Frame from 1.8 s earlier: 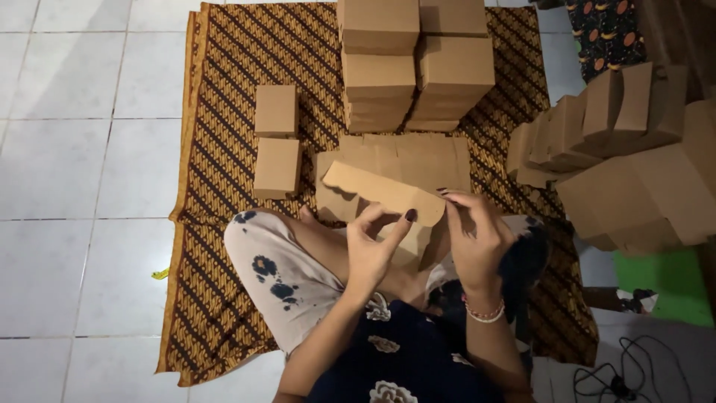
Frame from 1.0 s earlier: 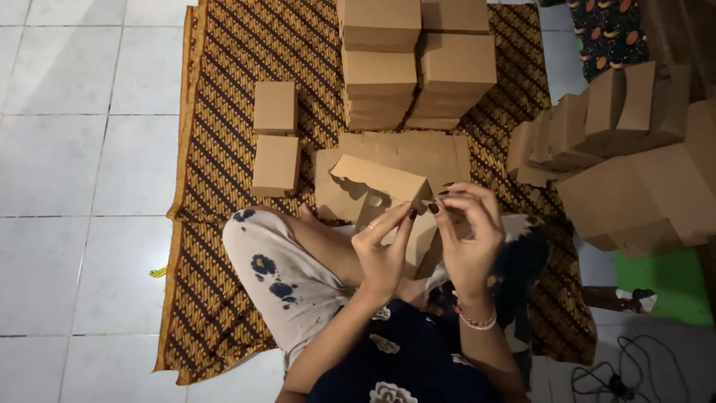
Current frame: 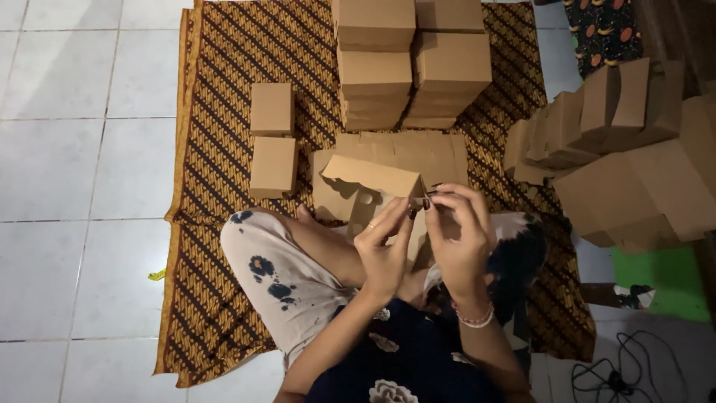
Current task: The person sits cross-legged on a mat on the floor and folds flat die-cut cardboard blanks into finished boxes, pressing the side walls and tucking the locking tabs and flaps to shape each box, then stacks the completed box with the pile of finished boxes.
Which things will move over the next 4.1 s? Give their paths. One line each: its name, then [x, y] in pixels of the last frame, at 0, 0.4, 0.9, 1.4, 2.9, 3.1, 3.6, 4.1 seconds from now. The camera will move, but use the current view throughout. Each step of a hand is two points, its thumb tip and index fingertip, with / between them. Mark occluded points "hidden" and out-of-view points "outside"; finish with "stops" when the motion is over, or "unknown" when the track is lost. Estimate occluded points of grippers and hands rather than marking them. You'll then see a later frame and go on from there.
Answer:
brown cardboard box with hinged lid: [384, 206] [383, 207] [392, 214] [417, 226] [399, 226] [405, 197] [406, 193] [394, 204]
left hand: [411, 213]/[405, 195] [417, 217]/[412, 192] [427, 226]/[428, 198] [374, 206]/[341, 199] [345, 191]/[337, 163] [305, 188]/[309, 155] [300, 223]/[329, 210] [317, 212]/[357, 204]
right hand: [428, 199]/[431, 198] [427, 200]/[425, 198] [432, 202]/[441, 195] [481, 195]/[491, 192] [468, 197]/[474, 155] [487, 181]/[503, 142] [479, 184]/[511, 148] [459, 212]/[469, 182]

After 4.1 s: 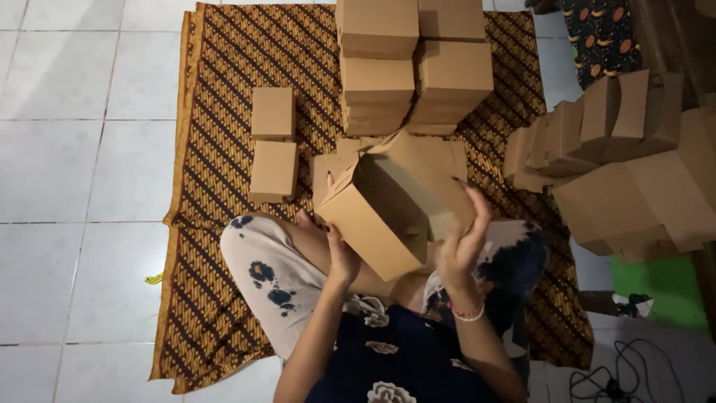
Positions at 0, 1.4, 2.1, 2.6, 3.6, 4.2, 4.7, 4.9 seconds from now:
brown cardboard box with hinged lid: [394, 208] [372, 212] [374, 204] [385, 210] [402, 213] [399, 206] [454, 143] [490, 66]
left hand: [317, 216]/[356, 208] [322, 216]/[343, 201] [325, 216]/[349, 198] [319, 217]/[313, 173] [365, 228]/[352, 194] [363, 217]/[356, 194] [367, 245]/[363, 222] [373, 250]/[369, 236]
right hand: [459, 217]/[469, 188] [433, 239]/[414, 209] [387, 255]/[409, 220] [413, 253]/[400, 242] [435, 239]/[438, 211] [425, 235]/[440, 211] [484, 176]/[500, 159] [525, 99]/[538, 81]

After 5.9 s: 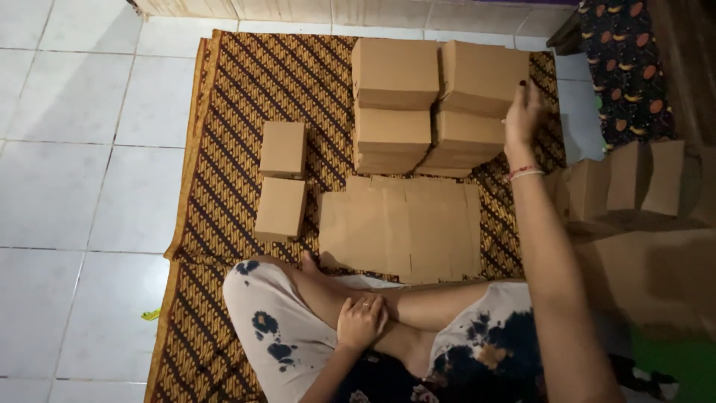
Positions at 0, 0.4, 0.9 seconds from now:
right hand: [521, 82]/[525, 76] [519, 126]/[541, 109] [433, 249]/[450, 235]

